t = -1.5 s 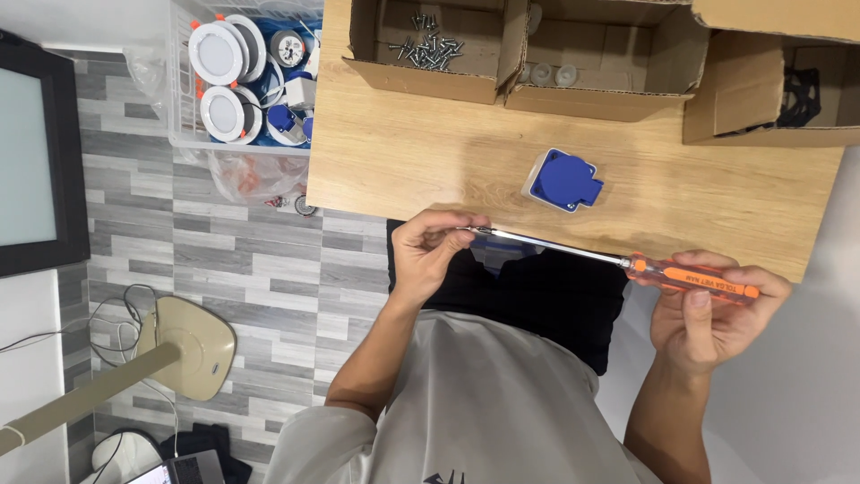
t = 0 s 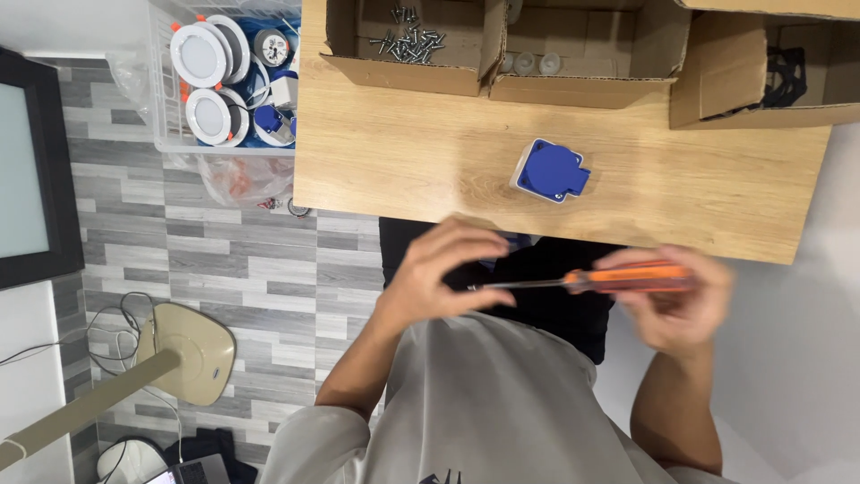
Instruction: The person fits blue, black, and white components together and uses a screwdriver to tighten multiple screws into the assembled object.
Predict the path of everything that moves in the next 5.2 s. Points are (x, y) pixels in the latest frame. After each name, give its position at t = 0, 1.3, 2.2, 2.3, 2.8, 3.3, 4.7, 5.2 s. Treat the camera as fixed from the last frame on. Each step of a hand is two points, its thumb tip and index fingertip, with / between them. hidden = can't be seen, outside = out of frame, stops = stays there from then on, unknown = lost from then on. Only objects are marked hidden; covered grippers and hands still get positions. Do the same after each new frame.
orange-handled screwdriver: (585, 281) (503, 185) (569, 161) (563, 159) (565, 141) (568, 163) (555, 154) (563, 152)
blue and white socket assembly: (550, 171) (554, 171) (561, 175) stops
small silver screw: (472, 288) (528, 182) hidden hidden hidden hidden hidden hidden
left hand: (516, 301)/(505, 251) (536, 200)/(496, 141) (530, 168)/(595, 116) (540, 166)/(597, 105) (599, 181)/(618, 132) (604, 196)/(615, 130) (595, 183)/(592, 137) (577, 198)/(603, 138)
right hand: (622, 293)/(659, 251) (538, 206)/(559, 143) (537, 202)/(558, 141) (537, 203)/(558, 140) (544, 204)/(562, 141) (546, 205)/(564, 142) (547, 203)/(563, 143) (541, 209)/(564, 142)

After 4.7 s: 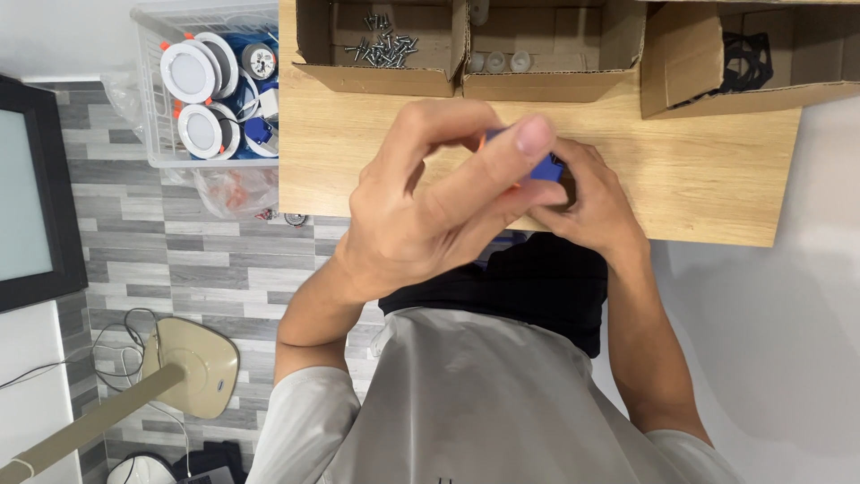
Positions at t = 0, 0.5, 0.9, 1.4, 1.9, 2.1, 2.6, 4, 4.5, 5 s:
orange-handled screwdriver: (504, 148) (505, 145) (519, 158) (518, 179) (530, 176) (529, 165) (527, 156) (545, 162) (544, 175) (539, 165)
left hand: (549, 174)/(529, 128) (527, 189)/(535, 128) (537, 165)/(520, 110) (557, 201)/(524, 116) (536, 177)/(544, 130) (555, 175)/(531, 116) (508, 162)/(531, 112) (505, 158)/(548, 120) (509, 154)/(559, 126) (541, 165)/(547, 113)
right hand: (526, 199)/(537, 140) (521, 205)/(539, 139) (520, 200)/(535, 140) (523, 206)/(536, 134) (524, 201)/(537, 149) (522, 201)/(536, 142) (517, 199)/(533, 142) (517, 195)/(537, 164) (517, 195)/(538, 166) (520, 200)/(537, 151)

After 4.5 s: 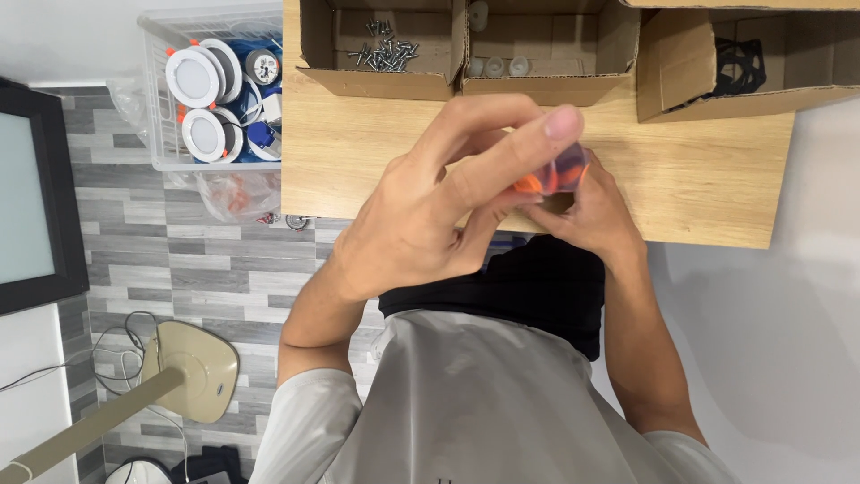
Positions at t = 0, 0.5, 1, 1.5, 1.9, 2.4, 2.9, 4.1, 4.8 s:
orange-handled screwdriver: (544, 176) (539, 167) (538, 169) (542, 176) (543, 178) (545, 172) (554, 175) (428, 154) outside
blue and white socket assembly: (543, 180) (546, 179) (545, 177) (544, 185) (535, 192) hidden hidden (528, 175) (530, 164)
left hand: (510, 157)/(558, 128) (541, 168)/(546, 117) (547, 171)/(545, 122) (527, 164)/(557, 136) (482, 165)/(563, 132) (540, 168)/(559, 127) (530, 166)/(577, 125) (330, 120)/(474, 120) (324, 21)/(205, 1)
right hand: (517, 199)/(538, 170) (521, 204)/(537, 156) (527, 203)/(538, 156) (520, 203)/(537, 160) (519, 201)/(545, 180) (522, 203)/(543, 173) (525, 203)/(548, 185) (519, 203)/(534, 147) (518, 186)/(542, 127)

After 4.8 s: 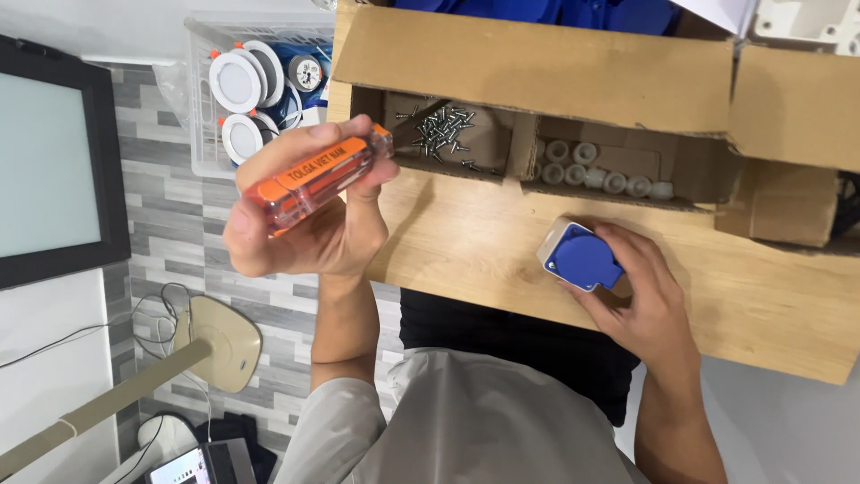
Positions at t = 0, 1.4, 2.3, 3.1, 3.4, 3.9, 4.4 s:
orange-handled screwdriver: (365, 148) (320, 306) (417, 401) (410, 377) (415, 373) (394, 364) (348, 369)
small silver screw: hidden (522, 238) (554, 391) (561, 378) (565, 373) (547, 383) (508, 356)
left hand: (376, 148)/(244, 212) (305, 319)/(141, 395) (418, 392)/(289, 402) (396, 374)/(285, 374) (402, 369)/(292, 365) (377, 364)/(263, 369) (337, 369)/(200, 405)
right hand: (564, 281)/(603, 232) (580, 310)/(626, 264) (552, 352)/(560, 345) (565, 348)/(572, 342) (569, 344)/(575, 340) (559, 364)/(595, 341) (524, 272)/(584, 256)

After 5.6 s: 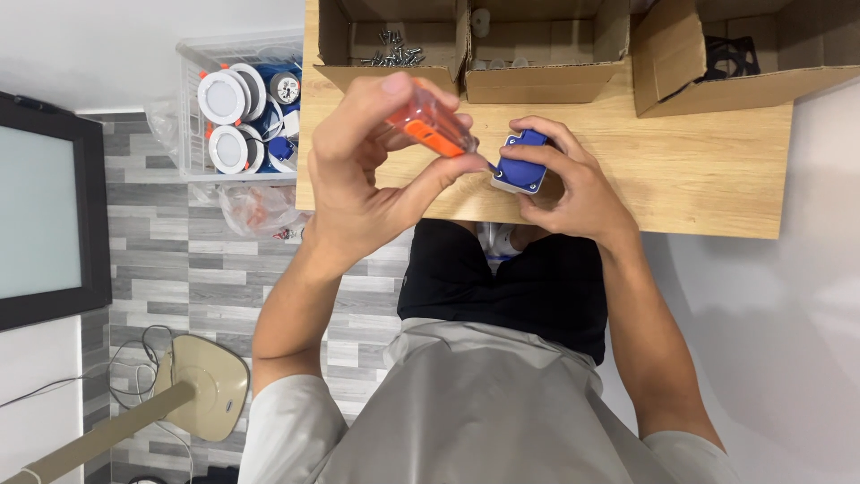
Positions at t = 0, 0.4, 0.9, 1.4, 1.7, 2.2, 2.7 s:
orange-handled screwdriver: (450, 137) (483, 134) (467, 108) (471, 102) (493, 115) (491, 132) (508, 94)
left hand: (476, 165)/(401, 83) (502, 159)/(472, 71) (524, 123)/(480, 23) (487, 101)/(440, 68) (428, 103)/(474, 136) (544, 54)/(466, 49) (451, 97)/(464, 137)

